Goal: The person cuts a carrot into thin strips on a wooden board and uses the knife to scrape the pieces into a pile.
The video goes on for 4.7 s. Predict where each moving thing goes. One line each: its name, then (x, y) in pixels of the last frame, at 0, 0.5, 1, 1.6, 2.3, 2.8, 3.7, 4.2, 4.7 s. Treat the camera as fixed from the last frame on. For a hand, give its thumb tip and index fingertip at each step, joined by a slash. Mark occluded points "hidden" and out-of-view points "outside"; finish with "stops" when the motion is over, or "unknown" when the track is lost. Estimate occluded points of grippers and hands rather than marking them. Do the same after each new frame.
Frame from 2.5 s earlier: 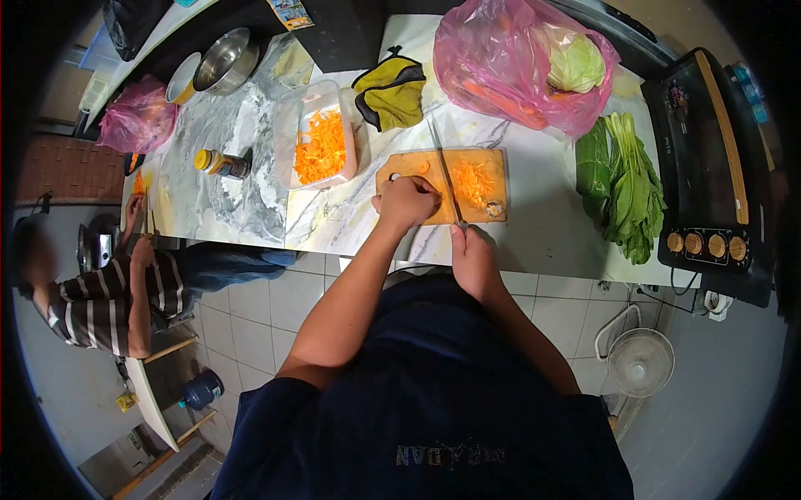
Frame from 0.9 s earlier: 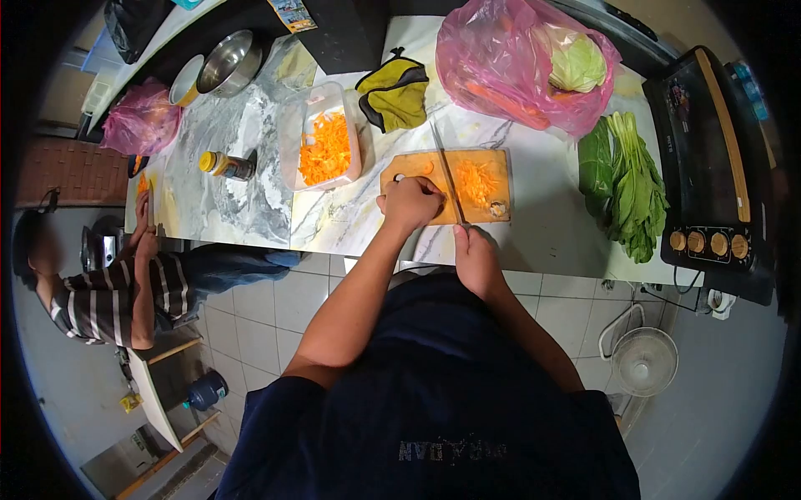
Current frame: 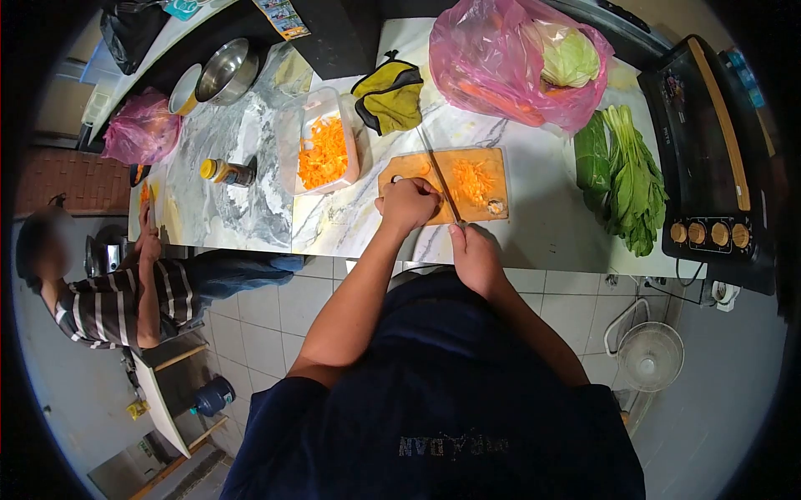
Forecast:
kitchen knife: (442, 180) (443, 178) (451, 175) (461, 183) (458, 192) (490, 169) (448, 207) (466, 193) (453, 178)
round carrot slice: (423, 169) (423, 169) (423, 169) hidden hidden hidden (409, 174) (423, 192) (421, 190)
left hand: (438, 200)/(432, 199) (436, 200)/(430, 198) (438, 199)/(429, 199) (439, 196)/(442, 185) (473, 219)/(466, 195) (457, 190)/(461, 188) (408, 181)/(404, 173) (419, 200)/(417, 191) (416, 193)/(418, 180)
right hand: (453, 226)/(459, 239) (455, 225)/(459, 239) (465, 224)/(465, 244) (481, 232)/(492, 244) (479, 237)/(493, 245) (506, 223)/(517, 237) (472, 254)/(472, 277) (484, 237)/(483, 262) (473, 227)/(472, 251)

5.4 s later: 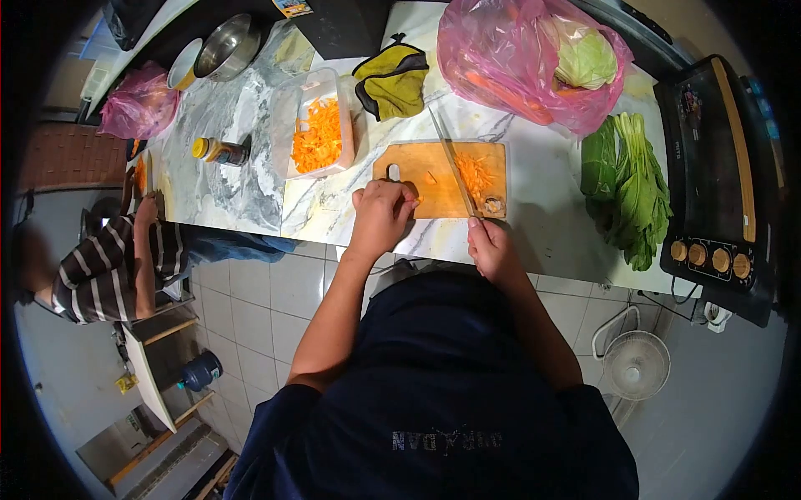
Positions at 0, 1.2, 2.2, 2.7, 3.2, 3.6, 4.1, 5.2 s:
kitchen knife: (456, 167) (461, 172) (445, 179) (442, 177) (441, 175) (445, 177) (453, 176) hidden
round carrot slice: (417, 201) (434, 195) stops
left hand: (414, 204)/(408, 200) (431, 200)/(434, 190) (434, 192)/(428, 199) stops
right hand: (472, 218)/(474, 241) (478, 225)/(475, 249) (456, 229)/(453, 248) (452, 227)/(457, 246) (451, 227)/(457, 243) (453, 227)/(457, 244) (461, 231)/(464, 245) unknown

